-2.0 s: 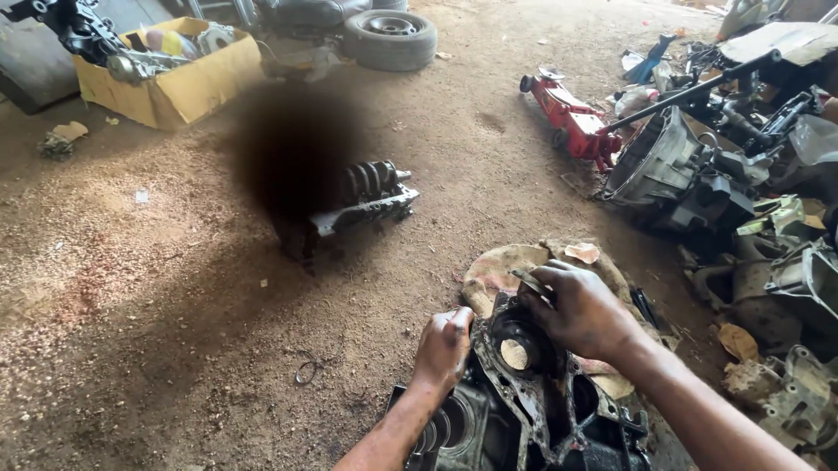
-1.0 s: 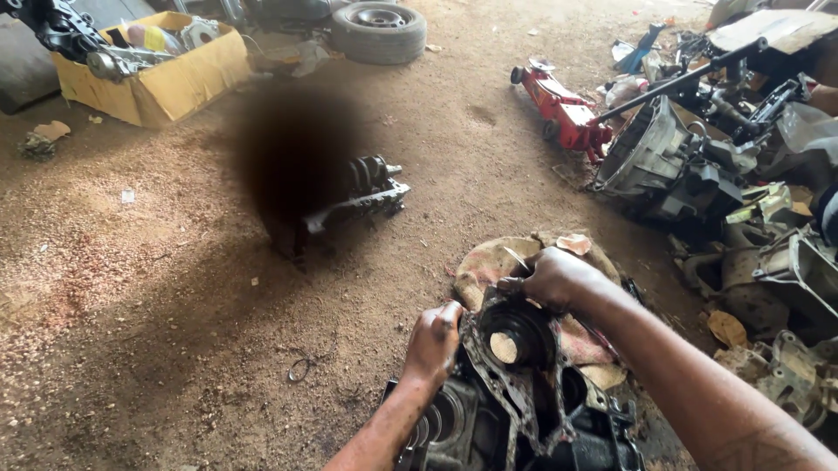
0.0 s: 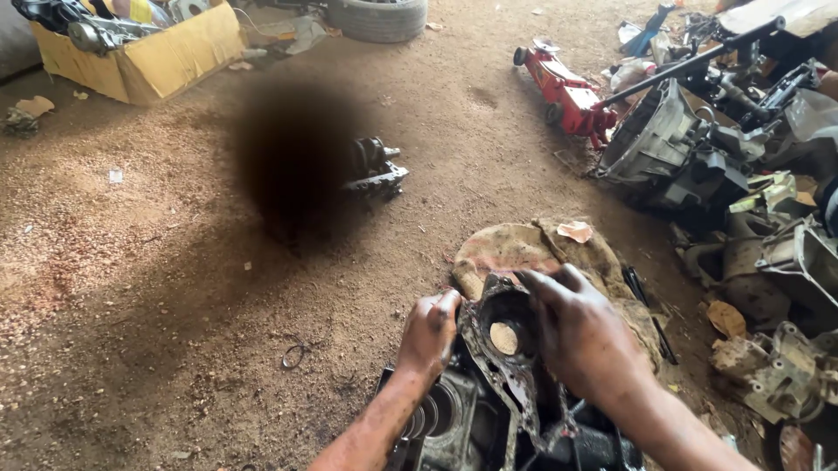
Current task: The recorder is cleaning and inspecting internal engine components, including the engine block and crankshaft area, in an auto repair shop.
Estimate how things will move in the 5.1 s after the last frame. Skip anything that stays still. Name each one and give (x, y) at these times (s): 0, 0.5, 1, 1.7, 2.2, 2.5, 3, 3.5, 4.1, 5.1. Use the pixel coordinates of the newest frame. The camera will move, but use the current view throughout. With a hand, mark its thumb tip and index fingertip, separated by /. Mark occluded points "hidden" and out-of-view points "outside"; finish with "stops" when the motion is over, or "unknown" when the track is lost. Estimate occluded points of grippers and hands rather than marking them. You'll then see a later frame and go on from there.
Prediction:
scraper knife with pink handle: (573, 344) (563, 364) (552, 384) hidden hidden hidden hidden (518, 312) (551, 325) hidden
left hand: (455, 300)/(452, 309) (450, 291)/(450, 324) (451, 306)/(446, 319) (444, 297)/(444, 329) (447, 301)/(452, 327) (446, 294)/(450, 321) (445, 293)/(445, 313) (443, 295)/(456, 325) (442, 294)/(452, 327) (440, 292)/(449, 329)
right hand: (533, 299)/(525, 280) (499, 317)/(505, 307) (508, 294)/(517, 300) (489, 321)/(490, 313) (490, 309)/(495, 307) (500, 315)/(495, 311) (494, 321)/(490, 309) (498, 309)/(492, 300) (499, 321)/(490, 310) (502, 320)/(503, 306)

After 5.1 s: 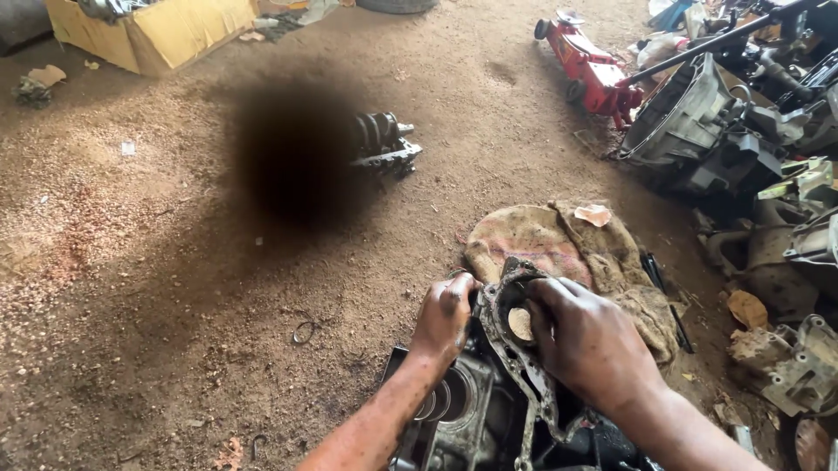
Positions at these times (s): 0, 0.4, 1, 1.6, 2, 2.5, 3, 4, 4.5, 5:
scraper knife with pink handle: hidden hidden (597, 336) (592, 328) (589, 316) (591, 319) hidden hidden (580, 321) (580, 322)
left hand: (463, 276)/(470, 314) (467, 278)/(467, 314) (466, 275)/(467, 314) (464, 278)/(475, 304) (468, 279)/(480, 297) (466, 277)/(474, 298) (462, 281)/(466, 315) (477, 284)/(473, 301) (477, 286)/(475, 304) (468, 280)/(479, 300)
right hand: (529, 307)/(530, 293) (543, 302)/(544, 286) (523, 313)/(512, 295) (515, 332)/(505, 309) (535, 319)/(503, 293) (535, 327)/(511, 290) (523, 288)/(533, 293) (514, 306)/(496, 279) (511, 292)/(503, 279) (509, 328)/(499, 311)

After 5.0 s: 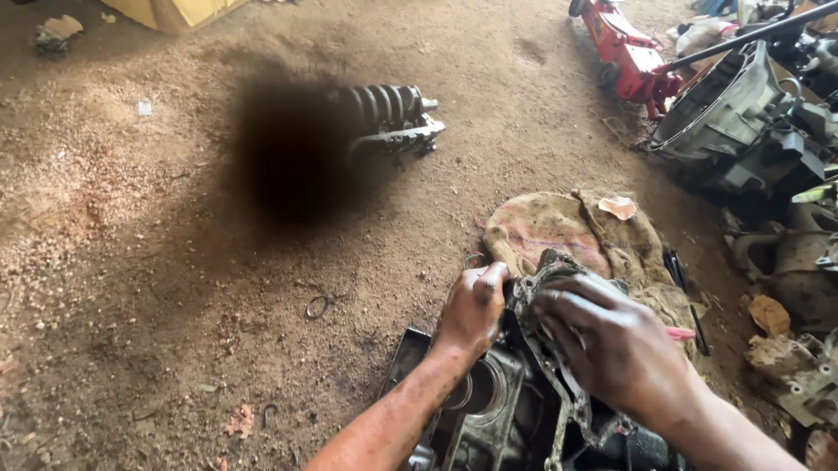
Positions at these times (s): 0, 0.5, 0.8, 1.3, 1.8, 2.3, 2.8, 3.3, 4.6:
scraper knife with pink handle: (622, 321) (611, 312) (627, 325) (681, 358) (738, 393) (727, 368) (700, 375) (774, 380) (665, 321)
left hand: (496, 268)/(505, 291) (498, 275)/(498, 295) (495, 268)/(491, 301) (487, 270)/(495, 295) (540, 261)/(535, 276) (562, 270)/(532, 243) (557, 272)/(553, 261) (600, 277)/(581, 252) (670, 389)/(670, 374)
right hand: (544, 322)/(534, 304) (534, 317)/(526, 298) (577, 359)/(550, 336) (645, 351)/(633, 330) (661, 372)/(648, 341) (674, 356)/(671, 333) (642, 374)/(655, 376) (805, 310)/(742, 310) (707, 408)/(689, 378)

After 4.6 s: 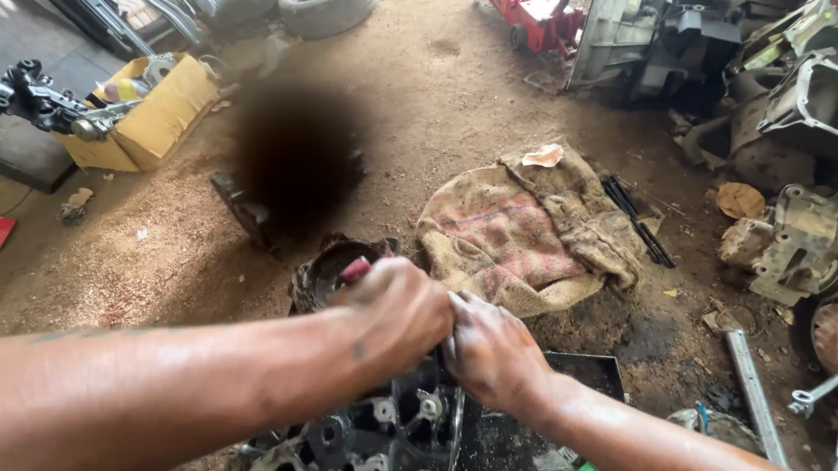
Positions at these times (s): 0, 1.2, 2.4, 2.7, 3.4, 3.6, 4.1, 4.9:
scraper knife with pink handle: (367, 273) (386, 260) (309, 239) (295, 247) (328, 269) (300, 283) (248, 302) (368, 259)
left hand: (391, 328)/(384, 316) (395, 336)/(401, 312) (398, 266)/(397, 278) (356, 274)/(351, 302) (391, 333)/(389, 332) (363, 324)/(354, 349) (358, 342)/(357, 335) (407, 318)/(382, 319)
right hand: (446, 334)/(445, 312) (447, 337)/(443, 318) (427, 286)/(429, 282) (478, 294)/(480, 256) (435, 328)/(441, 326) (432, 321)/(438, 313) (425, 324)/(430, 309) (445, 341)/(439, 308)

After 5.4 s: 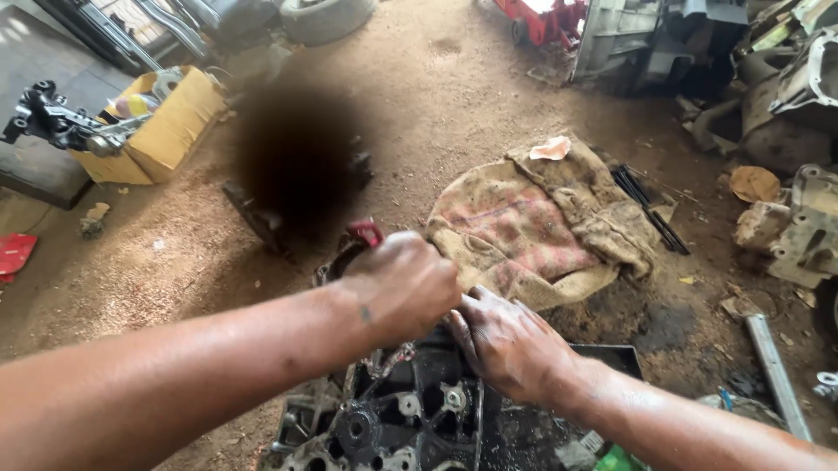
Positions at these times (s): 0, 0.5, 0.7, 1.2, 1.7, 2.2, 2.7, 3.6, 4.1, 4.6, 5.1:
scraper knife with pink handle: (375, 243) (336, 250) (374, 268) (368, 252) (344, 256) (482, 254) (478, 267) (470, 290) (465, 309) (453, 308) (466, 294)
left hand: (427, 296)/(403, 302) (376, 297)/(371, 311) (424, 317)/(408, 318) (419, 297)/(400, 305) (405, 318)/(402, 318) (450, 162)/(452, 164) (358, 239)/(349, 234) (359, 238)/(362, 253) stops
right hand: (456, 321)/(456, 308) (452, 311)/(459, 307) (458, 320)/(454, 295) (457, 316)/(456, 300) (456, 320)/(458, 308) (472, 254)/(450, 259) (516, 306)/(467, 284) (446, 321)/(464, 316) (442, 336)/(447, 330) (409, 345)/(421, 350) (427, 320)/(437, 317)

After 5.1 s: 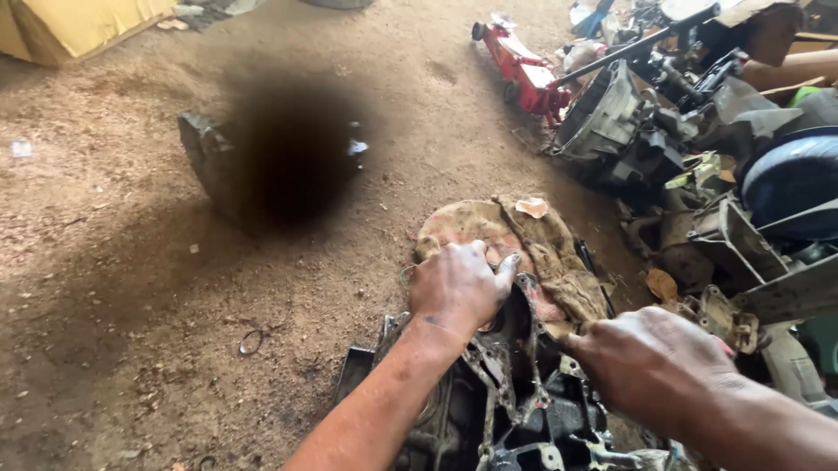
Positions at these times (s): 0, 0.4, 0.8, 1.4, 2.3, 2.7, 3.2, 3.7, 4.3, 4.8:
scraper knife with pink handle: (648, 343) (651, 341) (645, 358) (654, 364) (580, 293) (577, 286) (571, 266) (564, 295) (638, 367) (657, 371)
left hand: (516, 255)/(479, 264) (519, 254)/(482, 263) (515, 255)/(480, 266) (520, 253)/(481, 263) (496, 245)/(487, 260) (500, 249)/(488, 253) (503, 253)/(488, 241) (508, 243)/(496, 258) (488, 236)/(471, 247) (493, 237)/(482, 254)
right hand: (591, 358)/(581, 354) (603, 342)/(583, 326) (596, 376)/(593, 383) (605, 376)/(592, 377) (567, 287)/(558, 281) (567, 292)/(555, 276) (561, 263)/(554, 259) (544, 278)/(533, 276) (582, 374)/(573, 359) (590, 403)/(569, 378)

